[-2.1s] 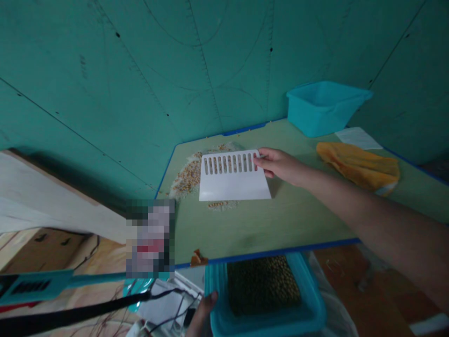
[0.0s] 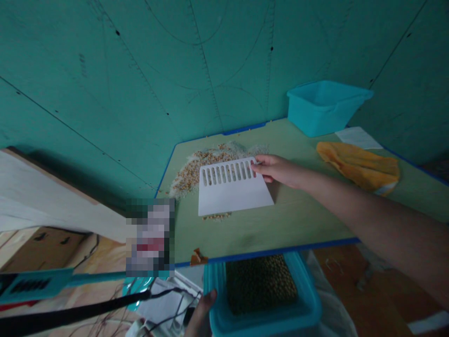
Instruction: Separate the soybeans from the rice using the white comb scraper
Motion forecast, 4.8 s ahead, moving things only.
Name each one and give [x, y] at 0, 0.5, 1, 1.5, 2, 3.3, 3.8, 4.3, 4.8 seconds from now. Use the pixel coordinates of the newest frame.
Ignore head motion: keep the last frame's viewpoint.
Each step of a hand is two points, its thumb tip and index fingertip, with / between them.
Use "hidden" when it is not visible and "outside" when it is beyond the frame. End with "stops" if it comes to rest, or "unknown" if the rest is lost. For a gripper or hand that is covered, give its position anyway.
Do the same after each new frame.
white comb scraper: [234, 188] [232, 195] [232, 200] [232, 194] [233, 202] [242, 215] [238, 174] [234, 178] [232, 179]
teal tub of green beans and soybeans: hidden [261, 292] [260, 291] [260, 291] [260, 292] [259, 292] [258, 292] [257, 292] [249, 290]
right hand: [248, 168]/[251, 172] [247, 172]/[249, 175] [245, 176]/[248, 178] [247, 172]/[250, 175] [247, 177]/[250, 180] [259, 190]/[258, 189] [256, 157]/[256, 159] [251, 161]/[251, 166] [250, 163]/[250, 167]

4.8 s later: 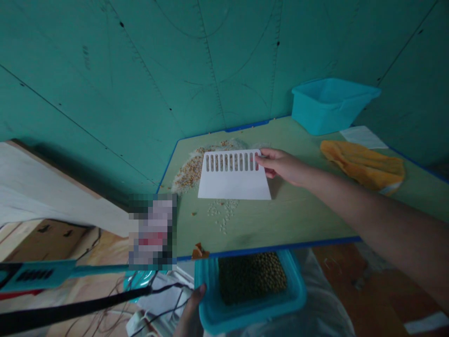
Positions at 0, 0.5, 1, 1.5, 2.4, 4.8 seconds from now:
white comb scraper: [234, 176] [234, 181] [235, 204] [239, 213] [244, 178] [251, 193]
teal tub of green beans and soybeans: [248, 285] [241, 284] [238, 285] [237, 284] [236, 284] hidden
right hand: [252, 160]/[252, 164] [251, 164]/[253, 168] [249, 180]/[252, 181] [253, 184]/[254, 184] [259, 161]/[262, 164] [266, 179]/[265, 176]

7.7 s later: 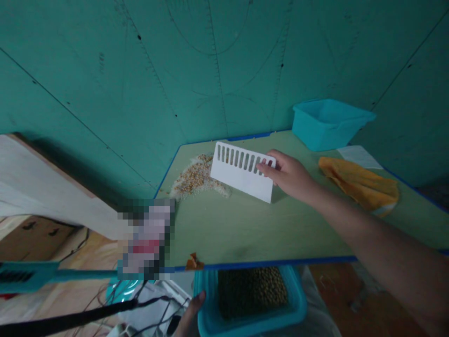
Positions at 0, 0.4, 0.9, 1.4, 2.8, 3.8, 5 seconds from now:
white comb scraper: [243, 172] [241, 174] [236, 171] [233, 175] [227, 190] [228, 192] [241, 194]
right hand: [257, 167]/[264, 169] [254, 172]/[259, 173] [253, 178]/[249, 175] [252, 179]/[247, 176] [247, 194]/[243, 190] [248, 195]/[242, 189] [266, 193]/[258, 188]

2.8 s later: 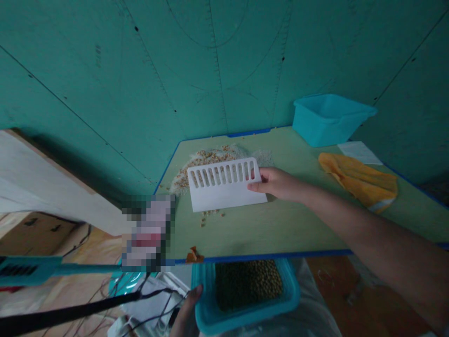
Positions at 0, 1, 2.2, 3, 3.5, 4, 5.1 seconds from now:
white comb scraper: [227, 185] [228, 188] [240, 189] [320, 218] [292, 249] [304, 241] [249, 237]
teal tub of green beans and soybeans: [245, 292] [244, 292] [252, 290] [253, 289] [242, 292] [235, 284] [220, 287]
left hand: [198, 285]/[207, 279] [199, 286]/[207, 277] [206, 282]/[215, 273] [209, 276]/[219, 266] [203, 282]/[211, 264] [194, 286]/[199, 264] [173, 287]/[188, 267]
right hand: [246, 189]/[242, 185] [247, 190]/[242, 184] [265, 188]/[257, 183] [341, 234]/[331, 222] [317, 264]/[305, 251] [332, 249]/[316, 239] [272, 234]/[261, 227]

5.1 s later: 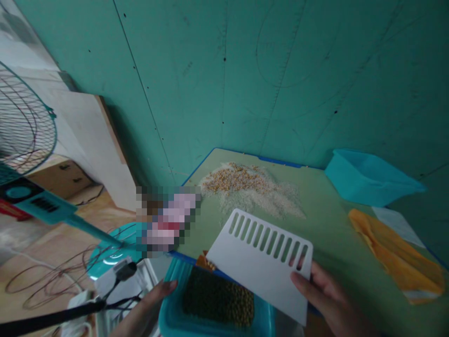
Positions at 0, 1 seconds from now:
left hand: [175, 279]/[190, 266] [173, 283]/[182, 275]

